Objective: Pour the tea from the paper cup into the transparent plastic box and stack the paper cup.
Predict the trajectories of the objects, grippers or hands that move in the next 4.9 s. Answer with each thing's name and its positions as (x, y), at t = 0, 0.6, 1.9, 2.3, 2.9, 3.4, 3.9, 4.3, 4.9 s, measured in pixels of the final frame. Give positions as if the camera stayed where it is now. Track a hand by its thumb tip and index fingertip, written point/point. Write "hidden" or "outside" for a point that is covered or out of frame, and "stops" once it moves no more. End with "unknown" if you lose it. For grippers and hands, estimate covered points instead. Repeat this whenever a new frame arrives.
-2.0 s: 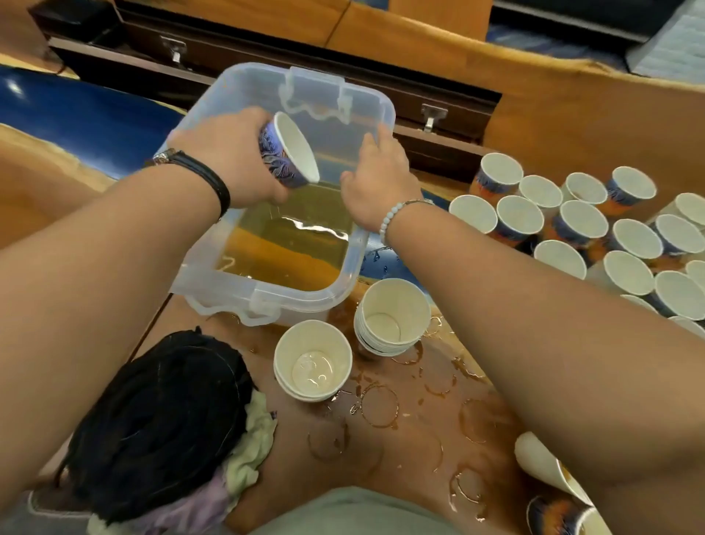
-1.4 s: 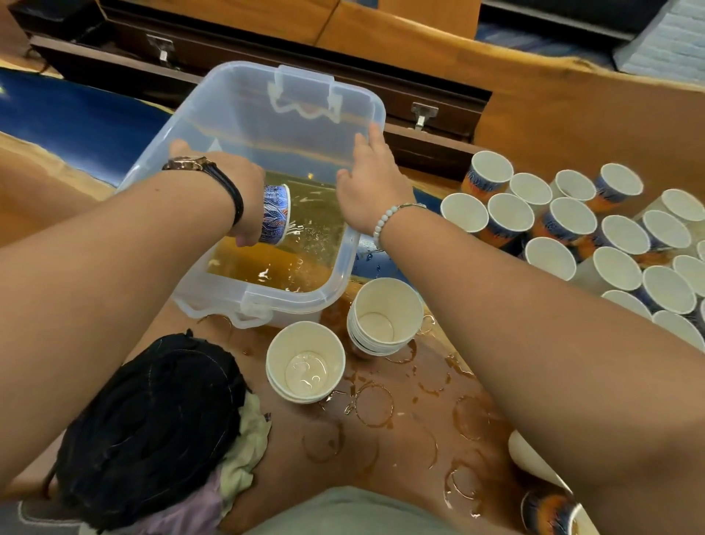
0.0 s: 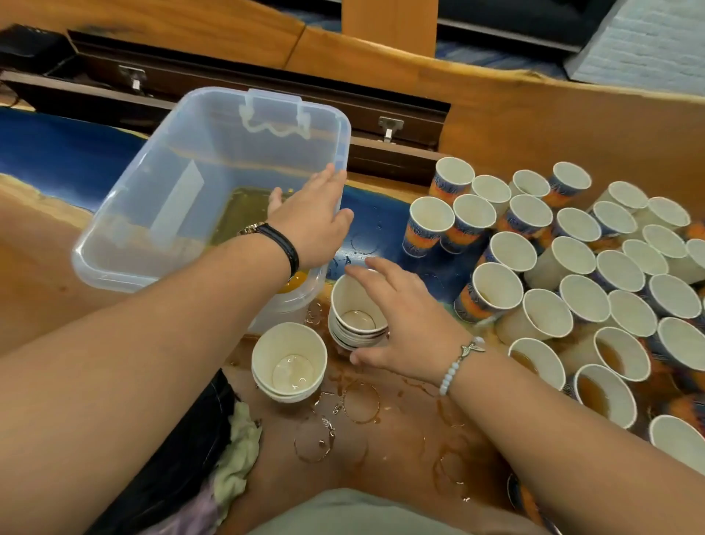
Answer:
blue and orange paper cup: (426, 225) (426, 225) (263, 95) (245, 181) (247, 212) (290, 121) (374, 216) (361, 243) (361, 243)
left hand: (346, 202)/(343, 164) (355, 206)/(348, 159) (297, 150)/(260, 79) (250, 220)/(244, 161) (237, 234)/(240, 187) (313, 168)/(295, 97) (370, 160)/(346, 110) (371, 171)/(354, 123) (378, 181)/(359, 127)
right hand: (346, 357)/(342, 262) (385, 273)/(385, 229) (322, 84)/(326, 59) (305, 165)/(334, 132) (309, 165)/(333, 133) (267, 114)/(299, 70) (362, 238)/(366, 190) (365, 257)/(368, 194) (445, 183)/(447, 180)

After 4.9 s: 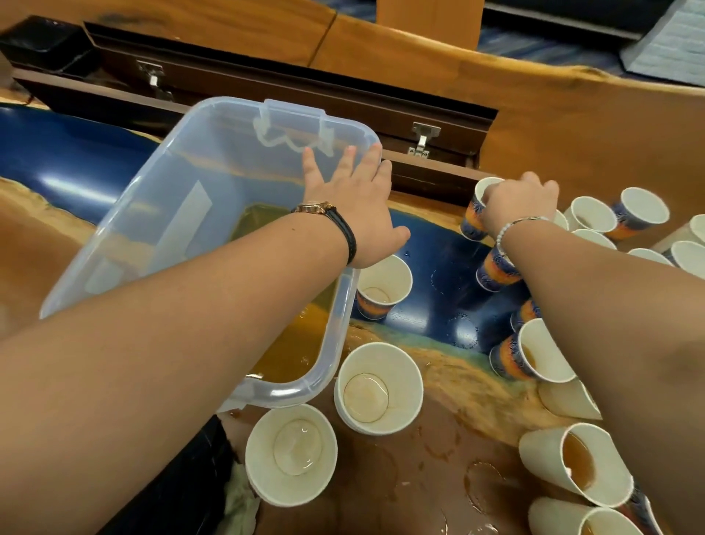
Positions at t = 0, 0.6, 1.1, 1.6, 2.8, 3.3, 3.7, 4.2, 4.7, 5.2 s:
blue and orange paper cup: (481, 207) (426, 105) (252, 193) (261, 283) (446, 328) (417, 351) stops
blue and orange paper cup: (498, 268) (498, 268) (498, 268) (498, 268) (498, 268) (498, 268) (510, 261) (463, 204) (288, 170) (256, 242)
left hand: (411, 219)/(391, 150) (414, 190)/(369, 96) (283, 241)/(257, 156) (240, 300)/(274, 244) (397, 267)/(404, 192) (404, 273)/(405, 191) (404, 275)/(405, 193) (403, 265)/(395, 179) (320, 224)/(283, 143) (229, 271)/(231, 224)
right hand: (488, 211)/(491, 206) (455, 71)/(458, 54) (330, 179)/(353, 168) (326, 210)/(355, 168) (422, 341)/(454, 281) (420, 381)/(435, 294) (511, 286)/(522, 263) (489, 196)/(481, 191) (361, 167)/(367, 123) (346, 214)/(353, 182)

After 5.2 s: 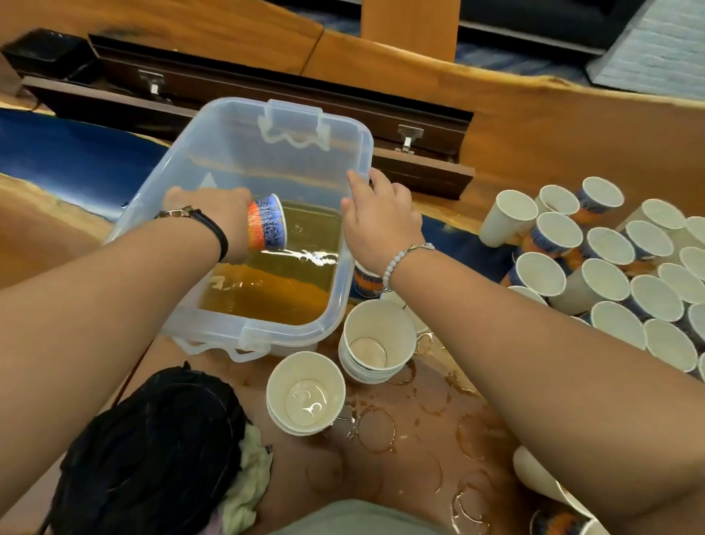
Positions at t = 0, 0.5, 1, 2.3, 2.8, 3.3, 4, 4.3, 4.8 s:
blue and orange paper cup: (264, 224) (251, 246) (379, 135) (390, 272) stops
blue and orange paper cup: (538, 277) (538, 277) (538, 277) (538, 277) (528, 273) (449, 179) (272, 193) (267, 230) (291, 210)
left hand: (241, 250)/(242, 209) (209, 266)/(219, 230) (390, 180)/(354, 101) (393, 223)/(385, 173) (393, 223)/(385, 176) (415, 219)/(375, 122) (280, 232)/(259, 172) (256, 266)/(250, 212) (287, 247)/(268, 199)
right hand: (346, 193)/(351, 168) (348, 192)/(353, 166) (345, 148)/(393, 84) (500, 262)/(543, 246) (507, 270)/(532, 247) (422, 166)/(424, 96) (346, 209)/(358, 168) (348, 208)/(359, 171) (350, 204)/(360, 169)

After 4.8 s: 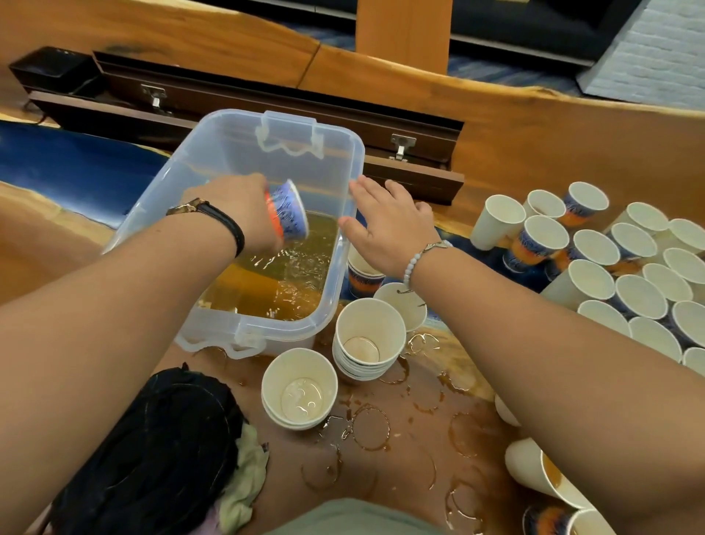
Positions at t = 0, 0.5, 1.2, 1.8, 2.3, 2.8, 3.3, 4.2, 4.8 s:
blue and orange paper cup: (284, 213) (421, 171) (379, 263) stops
blue and orange paper cup: (499, 314) (499, 314) (490, 317) (486, 319) (391, 173) (257, 204) (274, 245) (317, 201) (429, 283)
left hand: (282, 249)/(264, 205) (398, 206)/(379, 135) (389, 216)/(368, 176) (393, 221)/(375, 176) (417, 222)/(374, 116) (273, 240)/(240, 174) (266, 264)/(268, 215) (329, 224)/(305, 158) (402, 228)/(391, 184)
right hand: (342, 208)/(351, 176) (410, 166)/(440, 114) (373, 259)/(394, 204) (483, 328)/(484, 293) (372, 171)/(379, 104) (319, 224)/(342, 186) (326, 221)/(343, 183) (315, 165)/(343, 134) (413, 296)/(418, 230)

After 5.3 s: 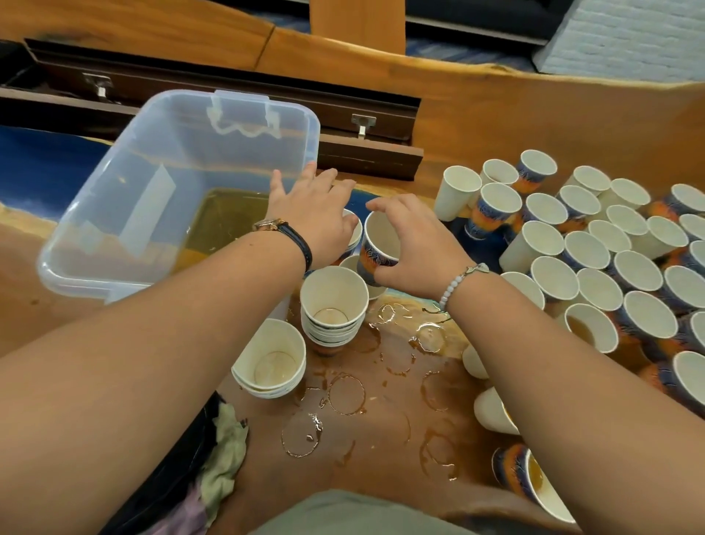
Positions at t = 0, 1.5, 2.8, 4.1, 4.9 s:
blue and orange paper cup: (379, 245) (371, 283) (371, 283) (371, 283) hidden
white paper cup: hidden (503, 270) (205, 214) (388, 254) (373, 284)
left hand: (358, 205)/(353, 169) (468, 214)/(468, 176) (204, 254)/(212, 189) (343, 213)/(338, 176) (350, 219)/(344, 177)
right hand: (366, 269)/(364, 200) (518, 236)/(509, 234) (278, 206)/(291, 169) (379, 272)/(372, 206) (453, 287)/(439, 242)

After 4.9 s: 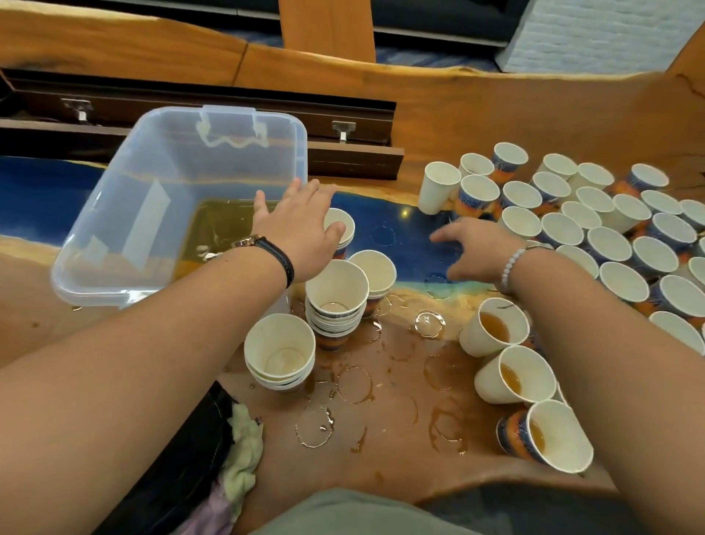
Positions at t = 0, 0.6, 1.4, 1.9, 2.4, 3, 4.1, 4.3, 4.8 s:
white paper cup: (493, 328) (478, 305) (241, 147) (200, 227) (215, 240) (298, 221) (279, 342) hidden hidden
white paper cup: (514, 376) (514, 376) (514, 376) (514, 376) (514, 376) (514, 376) (514, 376) (514, 376) (489, 318)
left hand: (346, 215)/(336, 177) (387, 192)/(382, 148) (283, 201)/(245, 144) (193, 257)/(185, 212) (183, 254)/(187, 212) (246, 185)/(233, 165) (332, 204)/(317, 170) (468, 251)/(460, 209) (473, 295)/(480, 235)
right hand: (446, 271)/(429, 231) (484, 273)/(476, 271) (293, 115)/(305, 144) (272, 212)/(281, 180) (269, 211)/(280, 182) (288, 237)/(290, 152) (448, 300)/(437, 271) (513, 334)/(485, 321) (497, 280)/(493, 285)

